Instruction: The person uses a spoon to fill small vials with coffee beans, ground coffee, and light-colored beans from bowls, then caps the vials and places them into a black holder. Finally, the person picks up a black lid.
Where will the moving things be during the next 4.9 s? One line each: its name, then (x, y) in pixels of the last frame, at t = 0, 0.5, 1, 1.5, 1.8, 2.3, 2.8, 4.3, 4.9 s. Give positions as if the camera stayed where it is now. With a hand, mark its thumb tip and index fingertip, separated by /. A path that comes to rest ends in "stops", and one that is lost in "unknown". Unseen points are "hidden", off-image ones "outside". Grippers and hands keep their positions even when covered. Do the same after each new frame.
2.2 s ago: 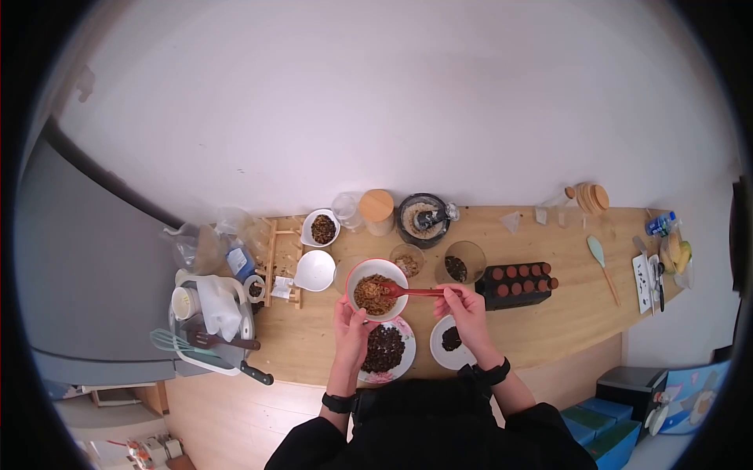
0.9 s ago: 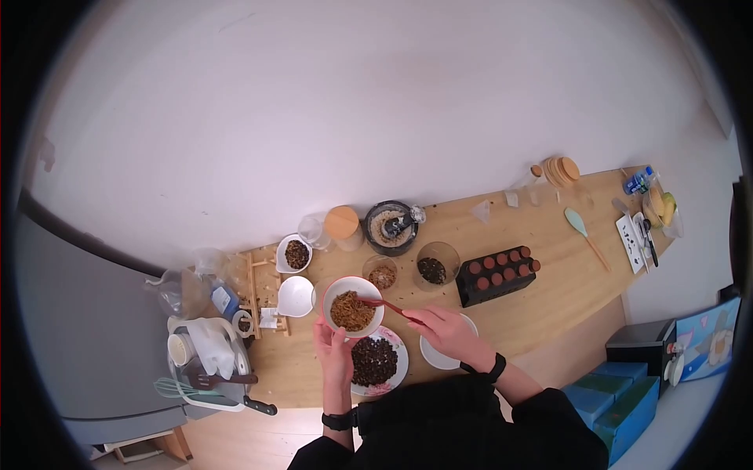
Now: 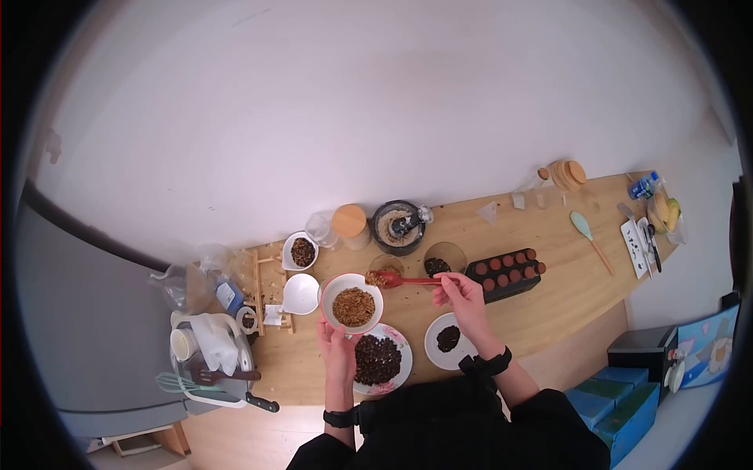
white bowl with red rim: (352, 304) (345, 306) (359, 306) (356, 305) (349, 306) (345, 309) (358, 309) (356, 318) (367, 316)
red-brown wooden spoon: (411, 281) (416, 270) (398, 311) (397, 302) (414, 279) (411, 276) (394, 315) (396, 303) (401, 323)
left hand: (342, 325)/(332, 310) (336, 326)/(323, 310) (350, 326)/(336, 313) (346, 324)/(335, 306) (339, 328)/(327, 308) (334, 329)/(323, 311) (349, 329)/(335, 314) (346, 337)/(333, 320) (358, 338)/(343, 318)
right hand: (444, 279)/(434, 278) (428, 295)/(428, 281) (417, 320)/(413, 310) (428, 299)/(418, 297) (449, 279)/(439, 276) (426, 304)/(423, 291) (414, 333)/(411, 321) (426, 330)/(423, 317) (429, 323)/(421, 320)

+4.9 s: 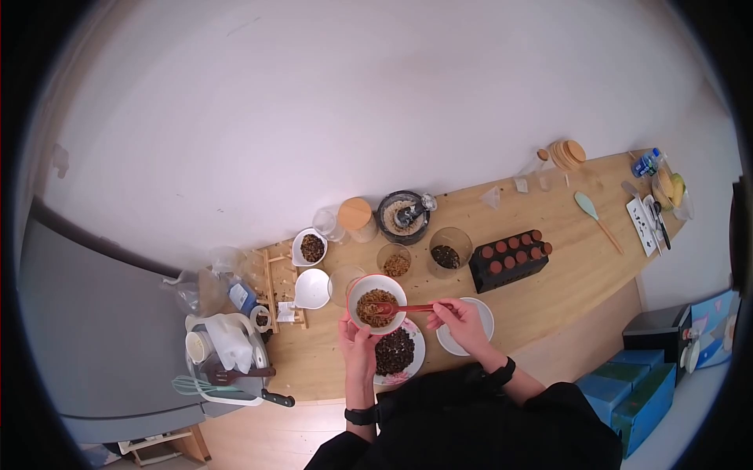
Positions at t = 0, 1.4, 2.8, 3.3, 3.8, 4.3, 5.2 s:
white bowl with red rim: (376, 304) (371, 306) (361, 309) (375, 308) (364, 308) (358, 311) (370, 309)
red-brown wooden spoon: (409, 308) (406, 312) (404, 287) (405, 314) (418, 285) (408, 268) (406, 310)
left hand: (368, 326)/(354, 307) (363, 327)/(348, 310) (352, 329)/(339, 315) (367, 329)/(351, 311) (356, 330)/(343, 316) (350, 332)/(337, 319) (362, 330)/(348, 313)
right hand: (437, 307)/(429, 305) (428, 324)/(424, 313) (433, 305)/(431, 292) (429, 314)/(422, 310) (451, 285)/(442, 283) (430, 296)/(428, 282) (434, 308)/(426, 305)

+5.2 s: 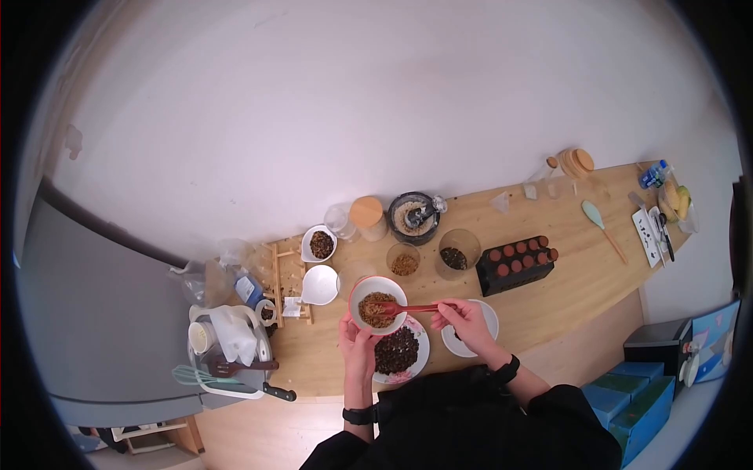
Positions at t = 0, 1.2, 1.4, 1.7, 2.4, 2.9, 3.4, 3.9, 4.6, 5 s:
white bowl with red rim: (378, 305) (377, 309) (380, 308) (383, 309) (367, 309) (370, 305) (374, 305) (375, 305) (361, 309) (368, 308)
red-brown wooden spoon: (414, 308) (411, 309) (413, 318) (411, 314) (430, 262) (409, 296) (407, 319) (413, 307) (430, 257) (409, 293)
left hand: (369, 327)/(356, 309) (366, 328)/(352, 311) (370, 328)/(356, 311) (373, 329)/(360, 311) (357, 329)/(345, 316) (359, 324)/(350, 309) (365, 326)/(351, 310) (365, 325)/(354, 309) (351, 329)/(340, 315) (357, 328)/(347, 314)
right hand: (442, 306)/(434, 304) (434, 330)/(430, 316) (435, 329)/(431, 318) (438, 312)/(428, 310) (443, 276)/(442, 265) (440, 322)/(437, 307) (429, 327)/(422, 317) (442, 305)/(432, 302) (445, 271)/(444, 261) (439, 312)/(437, 298)

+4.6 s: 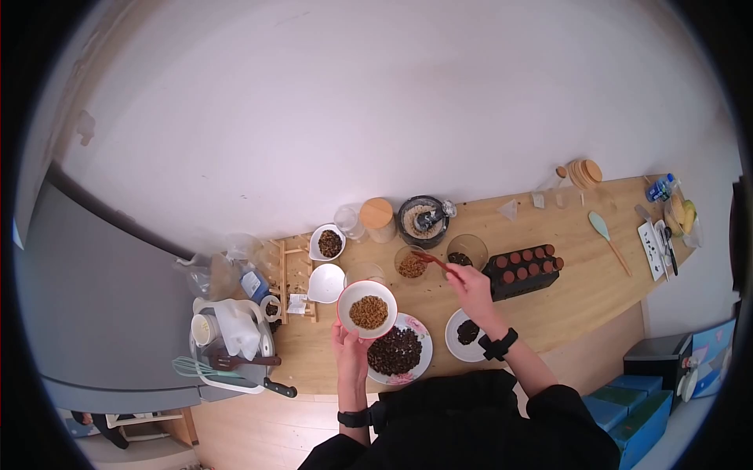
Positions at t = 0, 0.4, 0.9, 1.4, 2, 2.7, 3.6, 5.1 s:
white bowl with red rim: (367, 309) (374, 309) (386, 311) (383, 311) (366, 312) (382, 312) stops
red-brown wooden spoon: (438, 261) (417, 295) (410, 320) (419, 308) (433, 266) (417, 316) (427, 304) (413, 327)
left hand: (357, 328)/(347, 314) (363, 328)/(353, 313) (375, 331)/(362, 312) (372, 329)/(361, 313) (356, 332)/(345, 318) (370, 330)/(358, 313) stops
right hand: (453, 275)/(452, 265) (445, 314)/(444, 301) (438, 321)/(430, 317) (449, 307)/(439, 305) (450, 287)/(447, 275) (444, 336)/(439, 326) (456, 306)/(447, 303) (437, 335)/(430, 328)

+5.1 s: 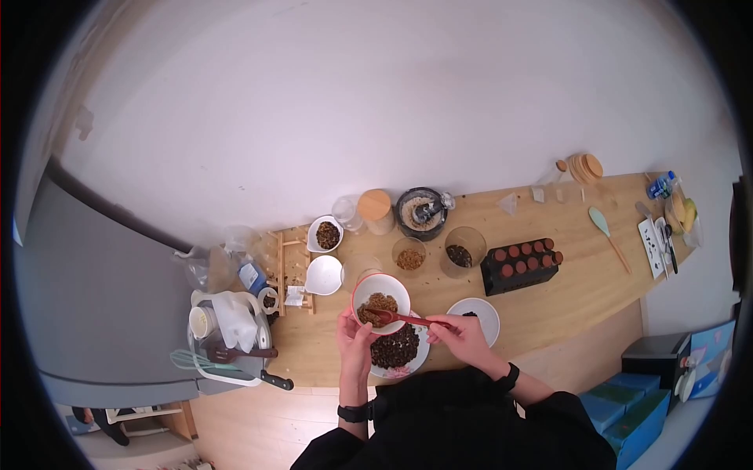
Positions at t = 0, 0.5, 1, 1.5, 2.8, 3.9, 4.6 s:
white bowl with red rim: (381, 303) (382, 303) (363, 306) (376, 304) stops
red-brown wooden spoon: (409, 320) (414, 304) (441, 259) (408, 305) (423, 295) (414, 306) (402, 326)
left hand: (370, 323)/(358, 306) (368, 322)/(358, 303) (353, 326)/(342, 310) (363, 323)/(353, 306) (362, 324)/(352, 307) (367, 328)/(356, 310) (371, 327)/(352, 308)
right hand: (434, 328)/(427, 321) (445, 306)/(436, 301) (455, 271)/(454, 262) (435, 326)/(430, 313) (456, 295)/(446, 292) (443, 331)/(437, 320) (429, 334)/(420, 327)

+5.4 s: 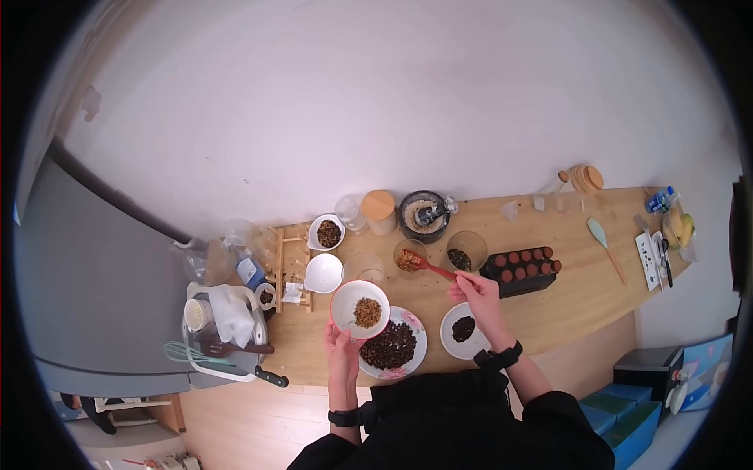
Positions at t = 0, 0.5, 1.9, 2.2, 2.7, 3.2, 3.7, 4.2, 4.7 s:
white bowl with red rim: (360, 309) (356, 308) (375, 305) (375, 308) (373, 304) (368, 295) (370, 299) (366, 302) (360, 310)
red-brown wooden spoon: (435, 269) (425, 277) (403, 328) (404, 321) (404, 314) (393, 324) (399, 309) (419, 290) (429, 259)
left hand: (349, 329)/(339, 313) (343, 327)/(345, 308) (370, 323)/(349, 304) (367, 327)/(347, 306) (360, 321)/(347, 301) (356, 310)/(344, 296) (354, 315)/(348, 300) (348, 318)/(346, 302) (342, 326)/(341, 309)
right hand: (460, 277)/(454, 272) (453, 309)/(452, 297) (428, 346)/(424, 334) (434, 331)/(426, 322) (449, 331)/(433, 320) (419, 344)/(412, 330) (429, 316)/(421, 311) (451, 298)/(442, 293) (449, 280)/(447, 269)

